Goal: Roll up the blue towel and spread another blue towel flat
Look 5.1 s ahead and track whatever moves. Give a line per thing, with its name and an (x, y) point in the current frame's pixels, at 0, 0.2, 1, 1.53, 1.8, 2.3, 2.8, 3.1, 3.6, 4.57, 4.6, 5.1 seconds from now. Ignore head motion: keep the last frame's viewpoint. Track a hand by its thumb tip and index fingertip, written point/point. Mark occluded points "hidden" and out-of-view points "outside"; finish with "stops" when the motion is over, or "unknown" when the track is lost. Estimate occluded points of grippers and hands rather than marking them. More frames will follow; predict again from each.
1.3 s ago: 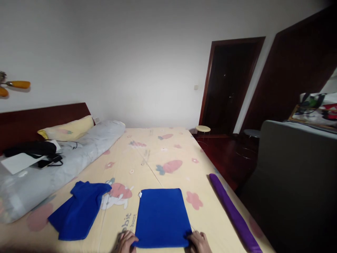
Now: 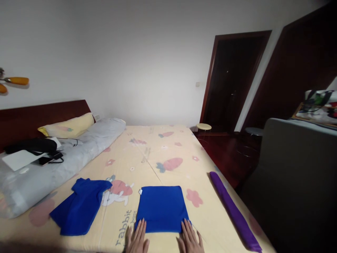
blue towel with white tag: (162, 209) (163, 209) (163, 209) (163, 209) (162, 209) (162, 211) (162, 209) (162, 209) (162, 210) (162, 218) (163, 218) (162, 213)
left hand: (145, 237)/(148, 223) (159, 235)/(161, 220) (157, 234)/(162, 219) (137, 231)/(148, 217) (133, 234)/(144, 226) (133, 225)/(139, 218) (156, 230)/(161, 217) (143, 232)/(148, 214) (150, 229)/(154, 213) (135, 238)/(142, 228) (135, 237)/(142, 227) (136, 222)/(138, 210)
right hand: (179, 237)/(181, 222) (167, 236)/(165, 221) (170, 234)/(165, 222) (188, 232)/(182, 218) (191, 233)/(186, 225) (191, 222)/(187, 218) (170, 231)/(167, 218) (181, 230)/(180, 215) (178, 229)/(175, 214) (190, 233)/(186, 227) (190, 232)/(186, 226) (188, 215)/(185, 211)

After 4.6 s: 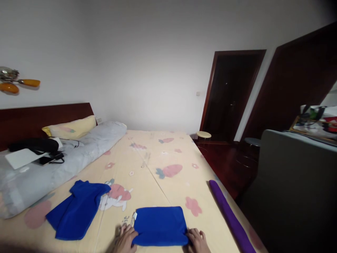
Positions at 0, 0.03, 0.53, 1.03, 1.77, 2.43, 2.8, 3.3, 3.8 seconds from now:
blue towel with white tag: (160, 226) (160, 226) (160, 221) (160, 218) (160, 220) (159, 226) (158, 226) (158, 224) (158, 224)
left hand: (131, 247)/(139, 236) (131, 245)/(138, 235) (132, 229)/(136, 217) (155, 235)/(161, 220) (140, 234)/(144, 218) (131, 238)/(140, 225) (132, 226)/(133, 220) (154, 232)/(160, 217) (134, 234)/(143, 218)
right hand: (188, 244)/(184, 237) (188, 242)/(184, 236) (187, 224)/(184, 220) (165, 236)/(161, 222) (181, 232)/(180, 217) (184, 235)/(179, 225) (183, 223)/(182, 221) (162, 231)/(158, 218) (181, 231)/(176, 215)

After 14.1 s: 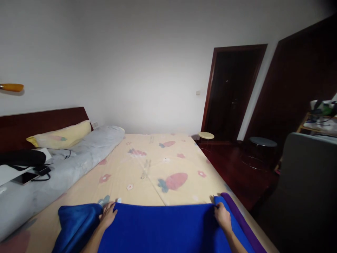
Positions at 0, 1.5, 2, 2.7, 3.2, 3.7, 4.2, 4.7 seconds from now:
royal blue towel: (162, 231) (161, 246) (163, 250) (162, 235) (162, 227) (163, 231) (163, 228) (161, 228)
left hand: (114, 209)/(115, 203) outside/(130, 239) outside/(130, 246) (152, 232)/(158, 216) (122, 218)/(116, 208) (131, 212)/(127, 202) (142, 216)/(139, 205) (121, 215)/(113, 206)
right hand: (217, 206)/(214, 206) outside/(182, 248) outside (159, 239)/(157, 222) (200, 219)/(205, 208) (192, 214)/(193, 204) (184, 218)/(187, 207) (200, 215)/(210, 208)

